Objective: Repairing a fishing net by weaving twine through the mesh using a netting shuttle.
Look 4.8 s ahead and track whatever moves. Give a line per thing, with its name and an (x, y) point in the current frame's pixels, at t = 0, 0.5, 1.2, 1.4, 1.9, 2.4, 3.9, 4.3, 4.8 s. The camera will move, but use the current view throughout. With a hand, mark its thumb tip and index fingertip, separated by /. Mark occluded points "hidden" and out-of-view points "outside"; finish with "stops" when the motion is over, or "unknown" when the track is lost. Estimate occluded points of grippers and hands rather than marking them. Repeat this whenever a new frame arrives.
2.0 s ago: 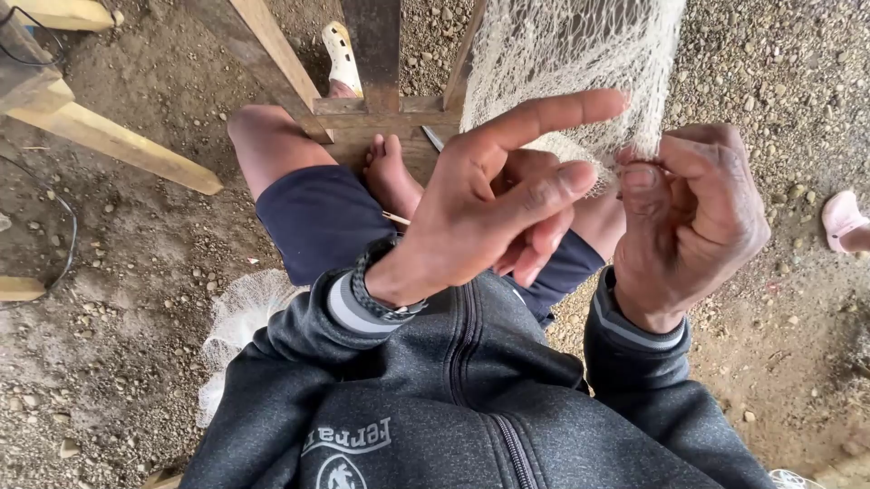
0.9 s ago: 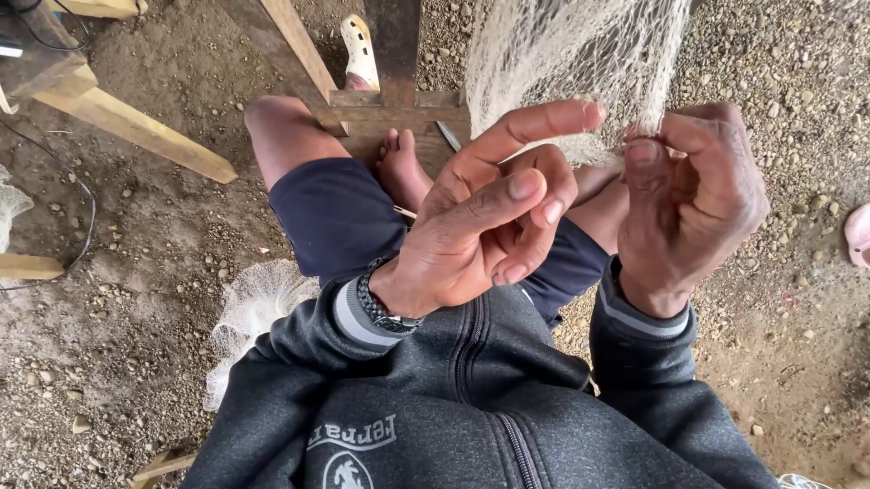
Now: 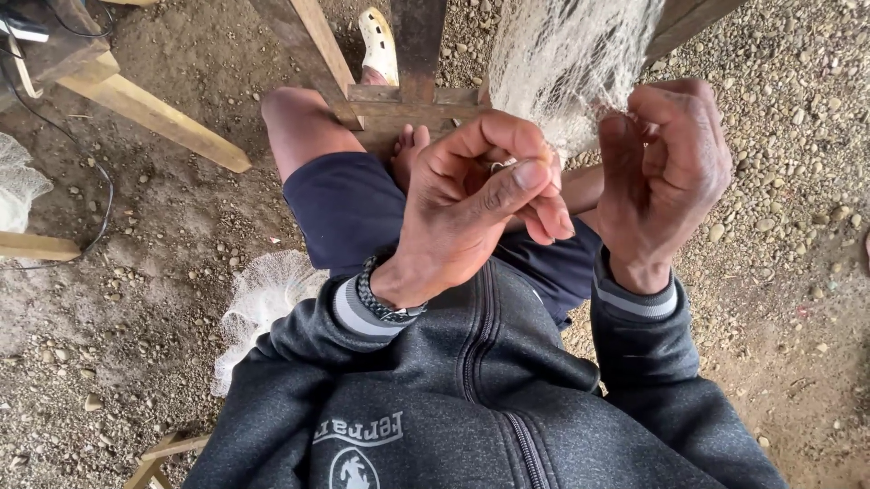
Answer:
white fishing net: (568, 61) (553, 55) (561, 57) (560, 63) (551, 70) (545, 70) (532, 32) (538, 58) (549, 19)
wooden netting shuttle with twine: hidden hidden hidden (502, 208) (594, 221) (576, 188) (546, 148) (505, 98) (513, 77)
left hand: (535, 177)/(548, 160) (521, 139)/(532, 129) (516, 134)/(567, 131) (518, 144)/(559, 135) (515, 142)/(529, 124) (515, 149)/(528, 133) (526, 130)/(529, 125) (501, 121)/(505, 117) (505, 121)/(502, 111)
right hand: (622, 103)/(621, 127) (472, 217)/(474, 224) (485, 225)/(480, 217) (526, 227)/(529, 221) (626, 192)/(600, 188) (588, 197)/(596, 185) (535, 188)/(543, 86) (589, 349)/(564, 321) (510, 76)/(540, 50)

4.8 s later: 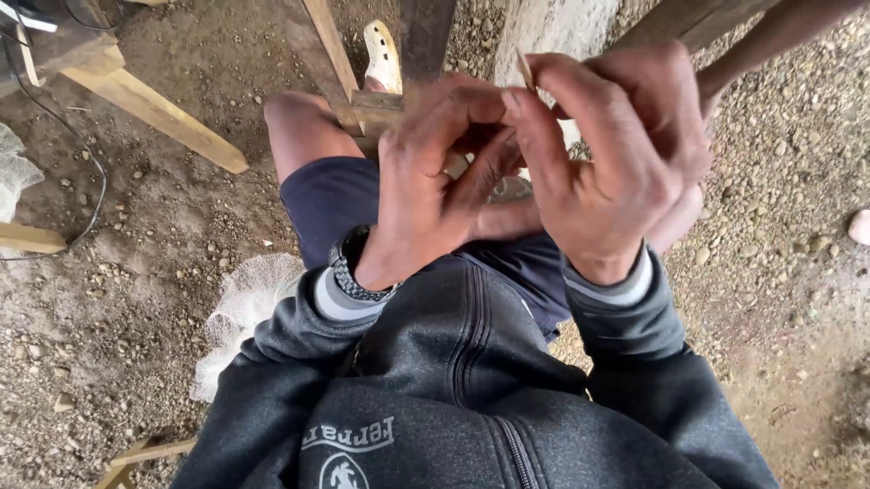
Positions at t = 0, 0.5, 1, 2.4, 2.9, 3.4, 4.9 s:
white fishing net: (557, 34) (572, 58) (551, 66) (557, 73) (547, 73) (540, 71) (550, 72)
wooden netting shuttle with twine: (527, 79) (600, 125) (686, 181) (581, 242) (581, 242) (620, 295) (634, 268)
left hand: (511, 127)/(510, 117) (529, 122)/(540, 113) (526, 147)/(534, 144) (531, 149)/(539, 142) (524, 155)/(529, 144) (511, 138)/(520, 135) (516, 145)/(530, 146)

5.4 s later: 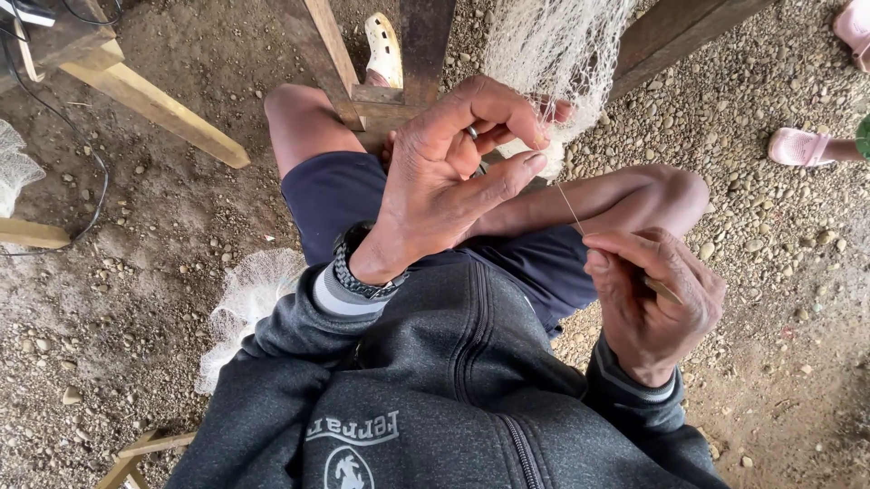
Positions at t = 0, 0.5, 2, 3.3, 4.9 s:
white fishing net: (557, 65) (552, 66) (544, 64) (529, 37) (509, 60)
wooden netting shuttle with twine: (661, 288) (658, 298) (596, 153) (539, 102) hidden
left hand: (539, 156)/(531, 143) (539, 156)/(529, 140) (522, 162)/(528, 145) (520, 126)/(519, 112) (485, 128)/(484, 121)
right hand: (594, 246)/(593, 241) (593, 251)/(592, 248) (604, 151)/(620, 146) (552, 127)/(589, 91) (839, 201)/(787, 195)

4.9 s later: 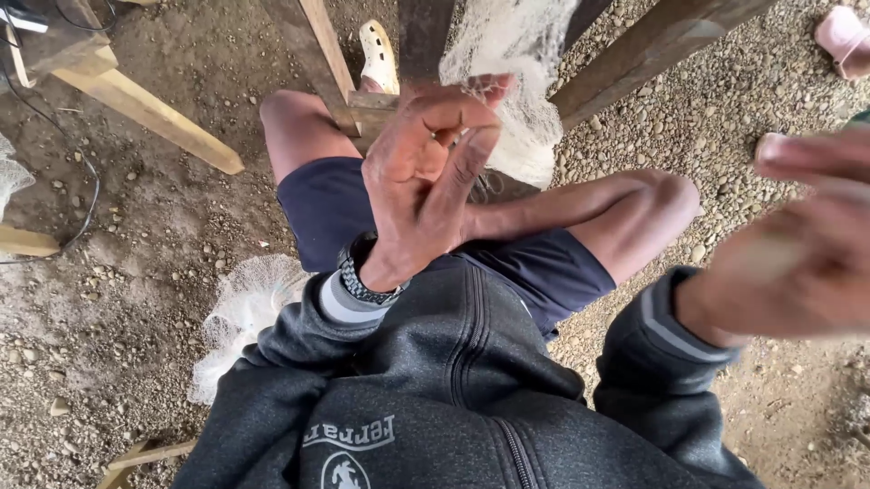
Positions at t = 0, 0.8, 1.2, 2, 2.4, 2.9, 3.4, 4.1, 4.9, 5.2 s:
white fishing net: (510, 65) (526, 66) (525, 66) (524, 47) (527, 37) (526, 33) (519, 50) (517, 54) (522, 56) (524, 59)
wooden netting shuttle with twine: hidden (694, 76) (692, 76) (715, 69) (616, 127) (755, 355) (571, 283) (438, 325) (569, 148) (547, 133)
left hand: (486, 131)/(485, 124) (515, 143)/(511, 126) (512, 144)/(512, 133) (508, 138)/(511, 129) (509, 136)/(508, 121) (501, 137)/(506, 122) (501, 144)/(499, 130) (508, 155)/(512, 136) (494, 146)/(493, 138) (500, 157)/(501, 145)
right hand: (831, 201)/(781, 195) (613, 99)/(616, 92) (615, 98)/(613, 93) (603, 93)/(615, 99) (555, 173)/(565, 193) outside (531, 267)/(534, 236) (452, 375)/(426, 262) (585, 139)/(591, 127) (563, 130)/(567, 126)

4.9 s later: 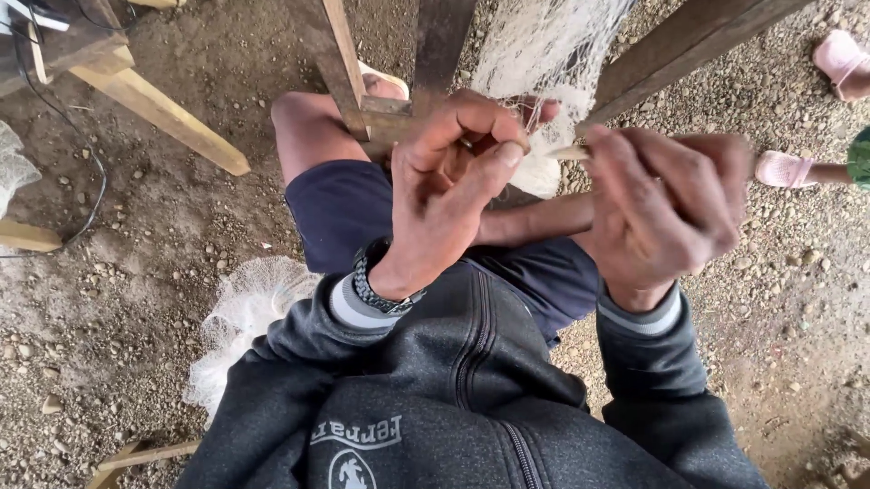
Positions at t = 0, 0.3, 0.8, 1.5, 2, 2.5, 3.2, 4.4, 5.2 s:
white fishing net: (546, 65) (547, 68) (549, 60) (547, 41) (517, 36) (543, 36) (547, 32) (536, 48) (543, 61)
wooden netting shuttle with twine: (585, 155) (562, 141) (533, 137) (550, 159) hidden hidden (559, 115) (629, 96) (583, 263)
left hand: (515, 150)/(515, 142) (521, 160)/(522, 149) (531, 155)/(527, 132) (535, 166)/(531, 132) (532, 144)/(537, 115) (559, 161)/(536, 138) (554, 146)/(557, 116) (516, 150)/(517, 137) (524, 148)/(527, 139)
right hand: (600, 147)/(607, 135) (577, 139)/(582, 135) (568, 161)/(569, 134) (507, 162)/(565, 98) (567, 33)/(586, 105) (544, 128)/(547, 112) (683, 167)/(704, 61) (583, 145)/(589, 133) (621, 259)/(611, 230)

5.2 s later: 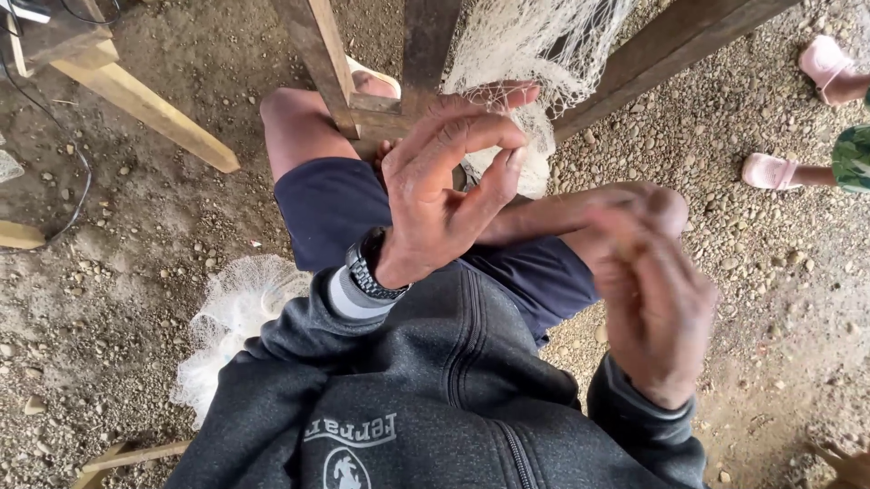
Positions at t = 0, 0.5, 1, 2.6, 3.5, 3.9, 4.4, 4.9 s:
white fishing net: (533, 61) (543, 66) (524, 66) (528, 56) (562, 76) (578, 95) (564, 97) (538, 113)
wooden netting shuttle with twine: (573, 264) (554, 335) (506, 295) (748, 351) (587, 343) (585, 345) (529, 312) hidden
left hand: (514, 148)/(517, 140) (519, 164)/(525, 155) (498, 146)/(505, 143) (518, 142)/(528, 121) (532, 164)/(546, 142) (551, 164)/(549, 119) (546, 167)/(536, 134) (480, 155)/(512, 157)
right hand: (610, 260)/(601, 231) (524, 290)/(522, 270) (569, 305)/(564, 283) (830, 446)/outside (556, 282)/(537, 269) (542, 279)/(530, 267) (489, 283)/(487, 245) (480, 342)/(474, 292)

